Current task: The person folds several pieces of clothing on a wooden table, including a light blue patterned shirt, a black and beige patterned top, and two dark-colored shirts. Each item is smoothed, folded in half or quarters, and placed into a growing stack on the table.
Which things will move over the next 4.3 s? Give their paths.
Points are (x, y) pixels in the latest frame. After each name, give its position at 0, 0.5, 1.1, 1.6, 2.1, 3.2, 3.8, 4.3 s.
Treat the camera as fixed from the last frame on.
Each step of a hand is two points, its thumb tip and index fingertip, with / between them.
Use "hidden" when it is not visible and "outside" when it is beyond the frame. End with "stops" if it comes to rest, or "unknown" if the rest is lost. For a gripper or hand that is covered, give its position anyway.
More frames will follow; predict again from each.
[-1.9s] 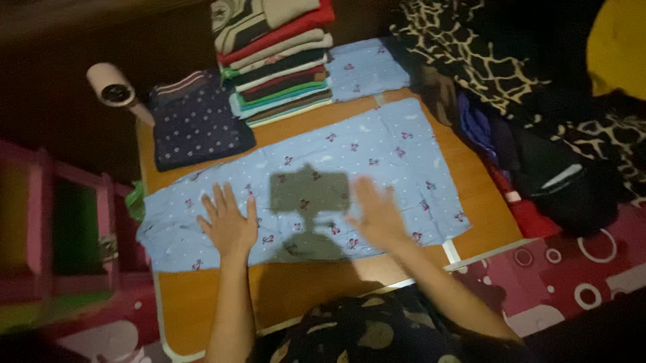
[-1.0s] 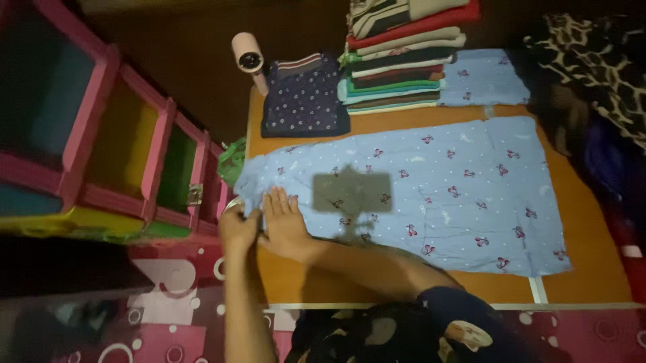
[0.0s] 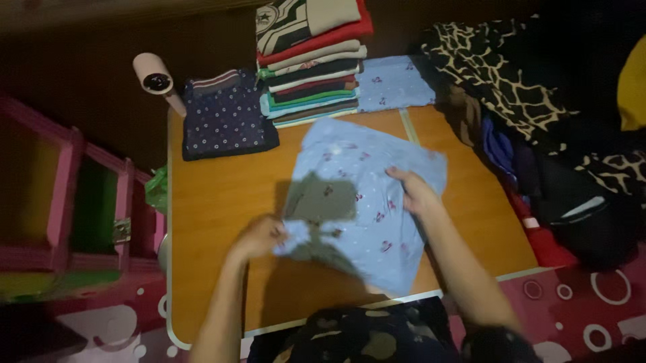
light blue cherry-print pants: (361, 204) (351, 200) (348, 197) stops
left hand: (290, 237)/(286, 243) (309, 256)/(304, 255) (303, 224)/(300, 218) (298, 215)/(292, 215) (294, 168)/(287, 167) (309, 196)/(298, 171) (318, 233)/(310, 204) (317, 234)/(309, 205)
right hand: (388, 171)/(382, 169) (371, 150)/(378, 134) (376, 176)/(385, 152) (367, 205)/(370, 178) (324, 205)/(323, 179) (363, 190)/(368, 161) (382, 216)/(393, 186) (371, 228)/(380, 195)

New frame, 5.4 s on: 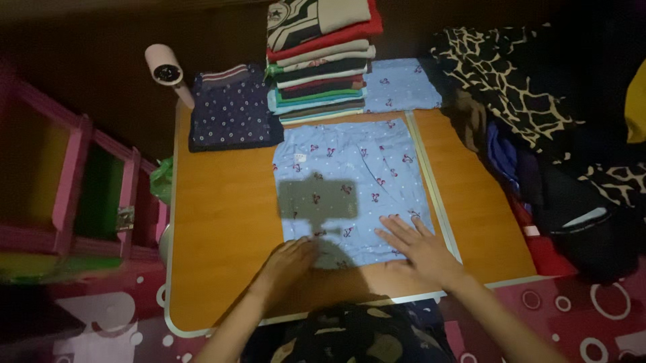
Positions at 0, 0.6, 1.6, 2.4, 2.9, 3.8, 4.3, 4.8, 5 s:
light blue cherry-print pants: (351, 192) (353, 204) (346, 187) (343, 187) (342, 187) (344, 185) (342, 188) stops
left hand: (309, 263)/(318, 251) (289, 227)/(297, 222) (328, 183)/(314, 166) (323, 187)/(319, 163) (299, 180)/(285, 162) (310, 190)/(293, 166) (277, 164)/(271, 162) (279, 166)/(267, 156) (322, 181)/(312, 159)
right hand: (386, 268)/(377, 230) (432, 197)/(430, 193) (323, 206)/(333, 163) (322, 193)/(322, 166) (362, 163)/(369, 140) (385, 168)/(393, 143) (306, 188)/(309, 162) (358, 162)/(369, 139) (323, 183)/(332, 155)

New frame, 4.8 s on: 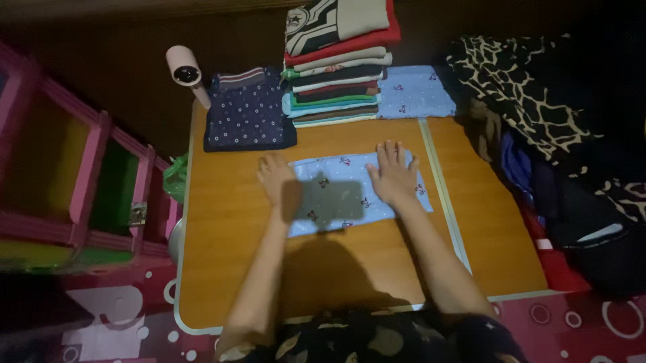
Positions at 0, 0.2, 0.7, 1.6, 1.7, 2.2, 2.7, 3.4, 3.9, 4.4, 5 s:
light blue cherry-print pants: (349, 191) (349, 191) (349, 191) (352, 193) (352, 191) (350, 189) (344, 189) (405, 158) (441, 86) (440, 61) (446, 64)
black and beige giraffe-print pants: (527, 101) (527, 101) (527, 101) (527, 101) (527, 101) (527, 101) (564, 74) (571, 117) (543, 102) stops
left hand: (291, 168)/(279, 158) (333, 185)/(324, 162) (311, 182)/(299, 161) (368, 186)/(353, 163) (344, 182)/(331, 167) (286, 199)/(267, 185) (297, 192)/(268, 186) (374, 138)/(379, 128) (421, 68)/(424, 62) (430, 38)/(429, 25) (393, 57)/(395, 51)
right hand: (369, 167)/(382, 144) (334, 186)/(344, 159) (375, 167)/(394, 144) (381, 175)/(388, 152) (380, 174)/(388, 151) (434, 136)/(442, 116) (562, 44)/(566, 44) (481, 94)/(476, 70) (460, 142)/(401, 159) (469, 69)/(451, 61) (489, 62)/(489, 54)

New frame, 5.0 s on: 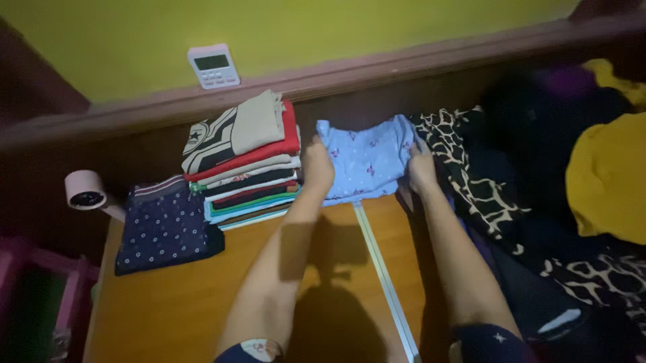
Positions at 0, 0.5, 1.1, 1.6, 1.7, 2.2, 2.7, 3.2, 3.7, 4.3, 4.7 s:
light blue cherry-print pants: (365, 156) (342, 167) (349, 164) (333, 186) stops
black and beige giraffe-print pants: (479, 184) (479, 184) (479, 184) (498, 191) (522, 203) (401, 265) (313, 280) (292, 356) (316, 359) (242, 272) (236, 285)
dark navy garment: (530, 141) (530, 141) (530, 141) (530, 141) (530, 141) (530, 141) (466, 172) (514, 199) (497, 235) stops
left hand: (318, 150)/(319, 143) (350, 172)/(339, 152) (350, 175)/(337, 153) (342, 234)/(342, 220) (339, 240)/(340, 226) (286, 241)/(315, 232) (172, 272)/(192, 255) (120, 331)/(129, 323) (170, 304)/(162, 300) (91, 338)/(77, 343) (135, 343)/(118, 323)
right hand: (413, 142)/(413, 133) (370, 155)/(369, 131) (369, 167)/(371, 148) (489, 172)/(484, 179) (538, 158)/(535, 170) (266, 333)/(252, 318) (488, 244)/(494, 206) (556, 208)/(556, 184) (354, 326)/(357, 281) outside/(345, 323) (383, 353)/(375, 334)

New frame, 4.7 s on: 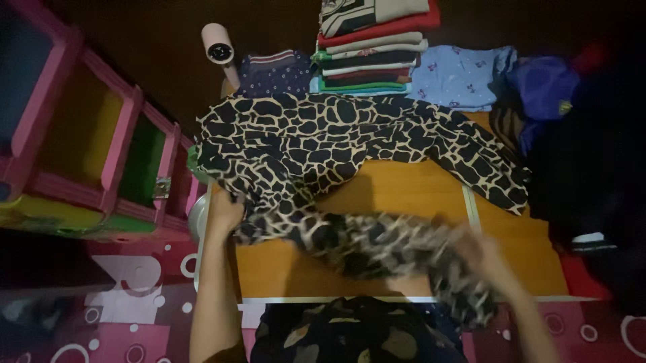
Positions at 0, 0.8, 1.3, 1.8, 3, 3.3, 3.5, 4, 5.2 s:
black and beige giraffe-print pants: (328, 166) (352, 156) (351, 172) (341, 165) (335, 178) (333, 174) (334, 175) (342, 172) (346, 172)
left hand: (242, 190)/(229, 171) (202, 179)/(195, 174) (220, 167)/(219, 165) (134, 180)/(139, 180) (317, 190)/(308, 172) (302, 186)/(290, 171) (298, 171)/(290, 167) (284, 177)/(278, 168) (270, 146)/(268, 136)
right hand: (458, 246)/(453, 231) (516, 203)/(509, 197) (411, 209)/(422, 178) (513, 233)/(518, 216) (495, 192)/(501, 190) (512, 194)/(519, 196) (491, 200)/(505, 201) (520, 187)/(520, 183) (501, 178)/(506, 175)

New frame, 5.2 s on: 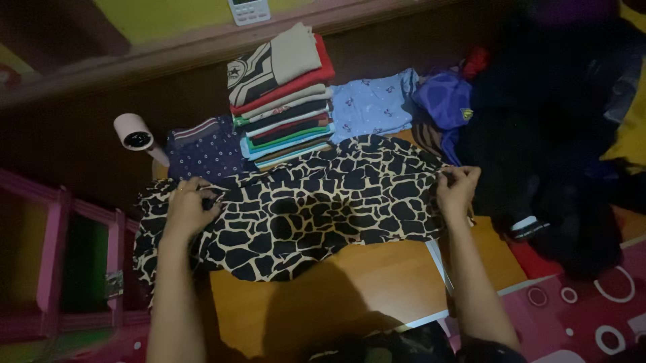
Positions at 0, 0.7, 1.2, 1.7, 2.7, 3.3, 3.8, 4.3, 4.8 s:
black and beige giraffe-print pants: (303, 207) (340, 191) (353, 218) (367, 213) (348, 229) (344, 221) (344, 216) (345, 219) (354, 216)
left hand: (218, 206)/(214, 197) (135, 252)/(127, 244) (196, 277)/(204, 270) (203, 210)/(198, 204) (147, 248)/(130, 242) (145, 250)/(126, 251) (167, 250)/(132, 244) (309, 276)/(300, 250) (320, 258)/(317, 234)
right hand: (442, 175)/(445, 171) (601, 71)/(600, 60) (565, 135)/(564, 126) (562, 141)/(569, 131) (456, 124)/(472, 99) (311, 225)/(312, 194) (336, 177)/(335, 169) (331, 239)/(327, 226) (364, 256)/(346, 236)

